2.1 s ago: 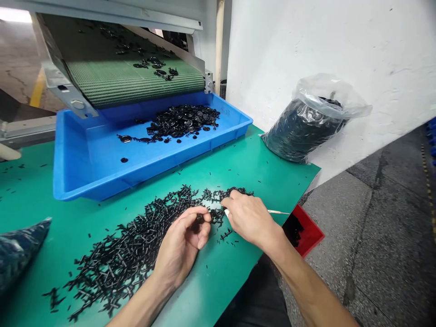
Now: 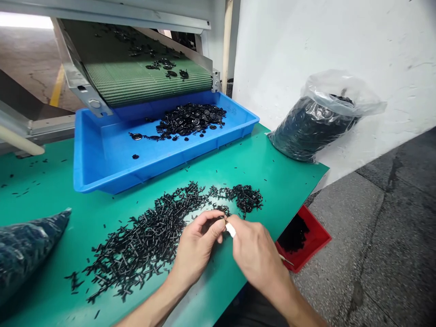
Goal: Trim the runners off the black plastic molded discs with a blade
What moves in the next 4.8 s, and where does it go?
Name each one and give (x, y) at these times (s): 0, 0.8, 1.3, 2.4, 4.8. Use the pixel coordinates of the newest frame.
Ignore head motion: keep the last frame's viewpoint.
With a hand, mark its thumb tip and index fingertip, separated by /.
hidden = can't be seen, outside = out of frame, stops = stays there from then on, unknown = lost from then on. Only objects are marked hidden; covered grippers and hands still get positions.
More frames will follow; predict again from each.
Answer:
thin trimming blade with pale handle: (259, 243) (257, 229) (236, 226) (257, 241) (283, 211)
black plastic disc: (222, 220) (189, 212) (181, 216) hidden hidden
black plastic disc: hidden hidden (211, 218) (219, 213) hidden
left hand: (226, 220)/(226, 216) (190, 199)/(192, 200) (179, 196)/(184, 207) (220, 213)/(222, 211) unknown
right hand: (237, 228)/(228, 236) (234, 223)/(224, 223) (220, 221)/(212, 223) (245, 229)/(233, 229) (280, 215)/(270, 205)

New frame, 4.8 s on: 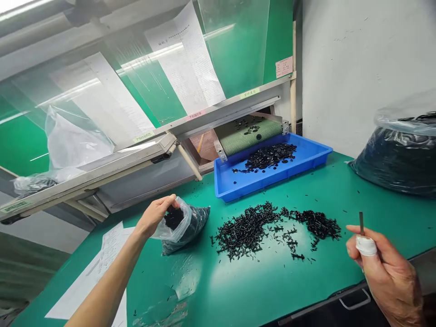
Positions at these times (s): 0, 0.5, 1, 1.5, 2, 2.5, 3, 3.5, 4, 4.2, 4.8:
thin trimming blade with pale handle: (363, 238) (375, 232) (356, 243) (340, 240) (340, 244) (328, 256) (335, 263) (335, 264) (328, 263) (329, 268) (337, 247)
left hand: (180, 194)/(178, 206) (256, 218)/(259, 211) (301, 236)/(314, 237) (290, 227)/(298, 224) (290, 226)/(297, 226) (293, 236)/(292, 232) (298, 242)/(297, 239) (297, 242)/(302, 241) (294, 239)/(300, 237) (291, 240)/(299, 238) (284, 224)/(288, 235)
right hand: (357, 240)/(346, 230) (374, 235)/(355, 217) (355, 241)/(337, 234) (347, 245)/(327, 228) (346, 248)/(326, 230) (329, 255)/(305, 237) (323, 260)/(301, 244) (318, 255)/(301, 245) (306, 247)/(297, 241) (311, 252)/(299, 253) (333, 244)/(321, 240)

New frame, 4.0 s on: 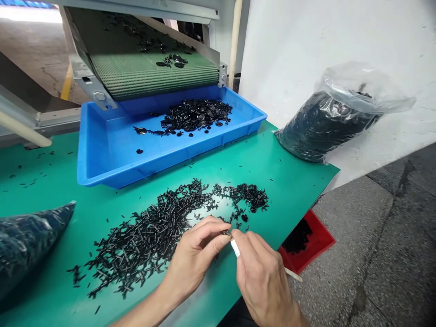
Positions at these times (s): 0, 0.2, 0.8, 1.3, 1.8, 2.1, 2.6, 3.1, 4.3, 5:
thin trimming blade with pale handle: (264, 256) (263, 258) (265, 223) (260, 234) (257, 240) (256, 238) (268, 248) (271, 253) (266, 218) (251, 236)
black plastic disc: (245, 217) (245, 217) (245, 217) (235, 224) (230, 234) (226, 225) (223, 229) (226, 238) hidden hidden
left hand: (228, 235)/(234, 231) (224, 236)/(233, 231) (215, 216)/(219, 230) (226, 222)/(232, 219) (230, 235)/(238, 229) (226, 228)/(231, 221) (225, 229)/(227, 224) (229, 240)/(235, 237) (216, 216)/(221, 224) (231, 230)/(234, 226)
right hand: (242, 243)/(230, 235) (245, 243)/(232, 249) (262, 221)/(252, 219) (247, 233)/(233, 229) (242, 239)/(237, 237) (257, 240)/(235, 224) (261, 244)/(236, 231) (250, 245)/(232, 238) (264, 217)/(254, 213) (242, 234)/(232, 233)

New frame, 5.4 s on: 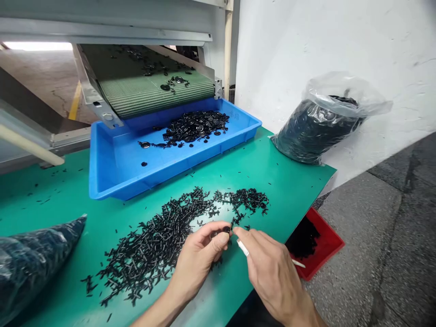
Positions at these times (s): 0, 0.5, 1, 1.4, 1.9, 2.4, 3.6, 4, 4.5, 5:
thin trimming blade with pale handle: (267, 248) (261, 248) (257, 242) (261, 209) (248, 204) (249, 229) (252, 220) (258, 198) (246, 226) (261, 243)
left hand: (229, 232)/(229, 228) (226, 233)/(228, 229) (225, 231)/(230, 232) (209, 215)/(213, 232) (215, 216)/(221, 214) (220, 225)/(221, 225) (216, 222)/(219, 223) (212, 217)/(218, 230) (220, 221)/(225, 221) (224, 224)/(223, 217)
right hand: (251, 243)/(232, 230) (238, 238)/(228, 231) (246, 240)/(237, 249) (244, 200)/(235, 199) (239, 205)/(233, 210) (243, 231)/(226, 219) (249, 217)/(242, 225) (241, 193)/(235, 197) (238, 224)/(217, 225) (249, 237)/(229, 230)

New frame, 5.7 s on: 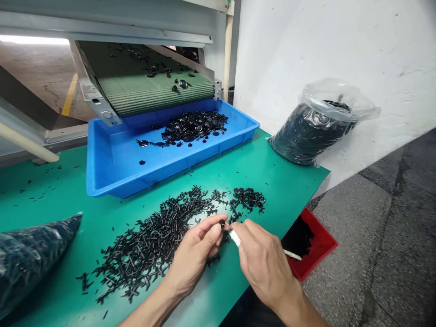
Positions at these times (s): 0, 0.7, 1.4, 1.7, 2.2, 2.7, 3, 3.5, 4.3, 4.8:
thin trimming blade with pale handle: (263, 242) (260, 246) (267, 202) (260, 187) (249, 202) (243, 220) (243, 225) (247, 232) (259, 246) (261, 218)
black plastic disc: hidden hidden hidden hidden hidden (212, 215) (220, 221) (222, 224) (220, 223) hidden
left hand: (222, 224)/(228, 216) (223, 227)/(226, 218) (215, 213)/(219, 215) (211, 208)/(214, 227) (208, 208)/(216, 221) (215, 216)/(219, 214) (222, 223)/(225, 225) (221, 222)/(228, 220) (223, 227)/(224, 224) (210, 220)/(214, 228)
right hand: (243, 234)/(229, 233) (236, 235)/(226, 237) (252, 192)/(244, 194) (245, 186)/(238, 192) (240, 202)/(238, 208) (233, 217)/(219, 213) (237, 222)/(218, 215) (238, 228)/(217, 221) (237, 234)/(226, 237) (250, 209)/(240, 212)

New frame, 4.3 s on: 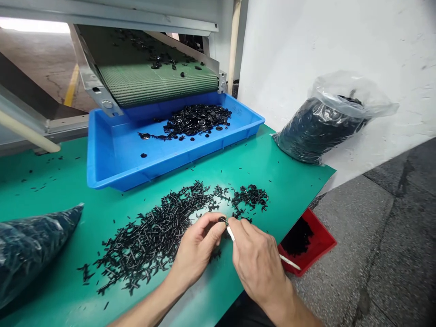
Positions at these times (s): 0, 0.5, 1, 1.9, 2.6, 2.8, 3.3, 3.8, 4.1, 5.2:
thin trimming blade with pale handle: (262, 244) (264, 216) (262, 203) (258, 242) (250, 236) (256, 221) (266, 190) (249, 230) (261, 238) (273, 201)
black plastic disc: hidden hidden hidden hidden hidden hidden hidden (222, 219) (223, 218) (218, 212)
left hand: (225, 223)/(226, 221) (212, 216)/(216, 224) (213, 209)/(221, 217) (220, 214)/(224, 209) (221, 219)/(221, 215) (217, 211)/(221, 206) (211, 204)/(215, 221) (223, 216)/(228, 218) (224, 220)/(226, 212) (218, 209)/(223, 206)
right hand: (239, 231)/(228, 233) (252, 206)/(242, 209) (245, 194)/(242, 200) (240, 228)/(228, 231) (236, 229)/(231, 239) (249, 213)/(241, 219) (250, 183)/(245, 188) (241, 229)/(214, 215) (246, 231)/(228, 221) (258, 193)/(250, 196)

